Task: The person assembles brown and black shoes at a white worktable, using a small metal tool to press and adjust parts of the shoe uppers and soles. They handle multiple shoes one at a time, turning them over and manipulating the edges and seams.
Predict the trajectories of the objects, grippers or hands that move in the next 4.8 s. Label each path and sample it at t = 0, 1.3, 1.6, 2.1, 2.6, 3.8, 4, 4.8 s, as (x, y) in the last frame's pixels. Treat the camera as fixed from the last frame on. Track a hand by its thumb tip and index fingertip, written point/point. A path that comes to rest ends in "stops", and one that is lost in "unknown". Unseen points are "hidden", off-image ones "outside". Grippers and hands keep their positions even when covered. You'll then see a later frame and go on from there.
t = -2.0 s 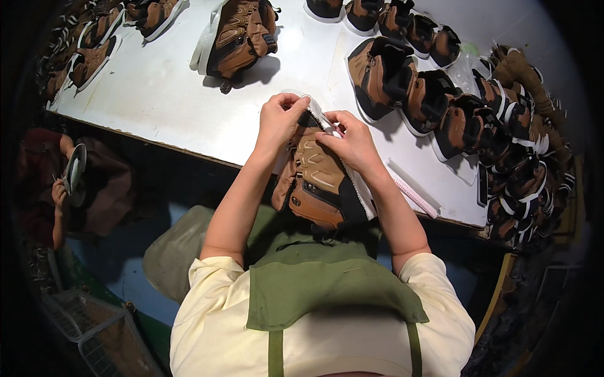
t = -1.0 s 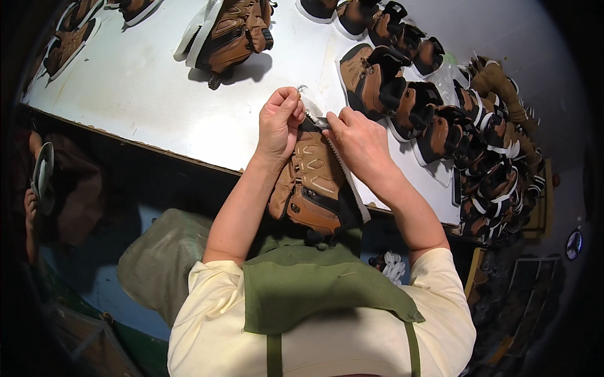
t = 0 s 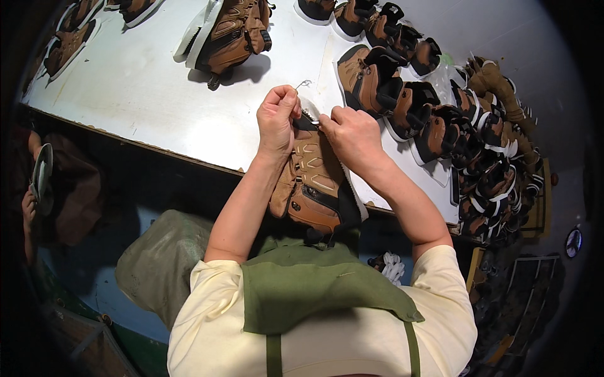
brown and black shoe upper: (315, 174) (318, 174) (319, 174) (318, 174) (318, 175) (312, 173) (314, 171) (325, 165)
small metal thread snips: (315, 121) (310, 120) (310, 124) (308, 120) (306, 120) (356, 170) (353, 160) (376, 153)
left hand: (295, 90)/(296, 91) (294, 89)/(296, 90) (291, 86)/(294, 88) (296, 89)/(296, 89) (291, 88)/(291, 89) (221, 221)/(221, 216) (268, 217)/(262, 195) (273, 192)/(287, 164)
right hand: (332, 131)/(333, 128) (317, 129)/(322, 123) (316, 131)/(321, 123) (313, 130)/(319, 124) (311, 129)/(318, 125) (340, 176)/(343, 165) (341, 170)/(340, 167) (360, 155)/(358, 157)

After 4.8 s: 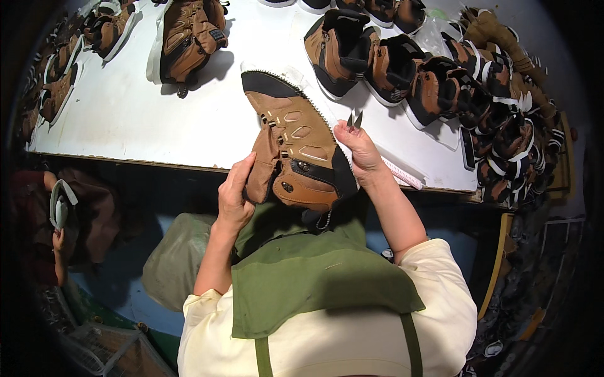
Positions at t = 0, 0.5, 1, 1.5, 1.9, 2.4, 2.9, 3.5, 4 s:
brown and black shoe upper: (297, 146) (295, 145) (293, 146) (294, 143) (293, 139) (306, 137) (300, 128) (298, 131) (299, 137)
left hand: (251, 183)/(253, 153) (242, 187)/(252, 154) (246, 184)/(251, 149) (301, 177)/(299, 154) (314, 175)/(310, 150) (292, 226)/(285, 224) (270, 189)/(251, 169) (275, 170)/(270, 154) (273, 162)/(272, 145)
right hand: (335, 129)/(335, 132) (332, 130)/(329, 132) (332, 129)/(329, 130) (328, 133)/(326, 134) (329, 135)/(326, 135) (345, 130)/(341, 130) (344, 128)/(342, 127) (340, 131)/(334, 132) (336, 127)/(315, 122)

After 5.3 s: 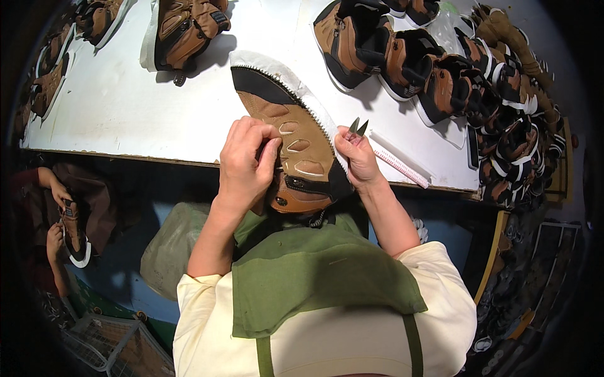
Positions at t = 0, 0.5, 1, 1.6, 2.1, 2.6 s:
small metal thread snips: (356, 131) (359, 123) (361, 122) (347, 114) (319, 116) (286, 120)
left hand: (274, 141)/(270, 137) (238, 155)/(237, 159) (216, 186)/(234, 199) (238, 143)/(236, 138) (267, 126)/(266, 115) (269, 124)/(267, 120)
right hand: (336, 140)/(332, 138) (339, 128)/(335, 127) (342, 126)/(337, 126) (329, 121)/(327, 127) (328, 109)/(328, 92) (296, 128)/(301, 119)

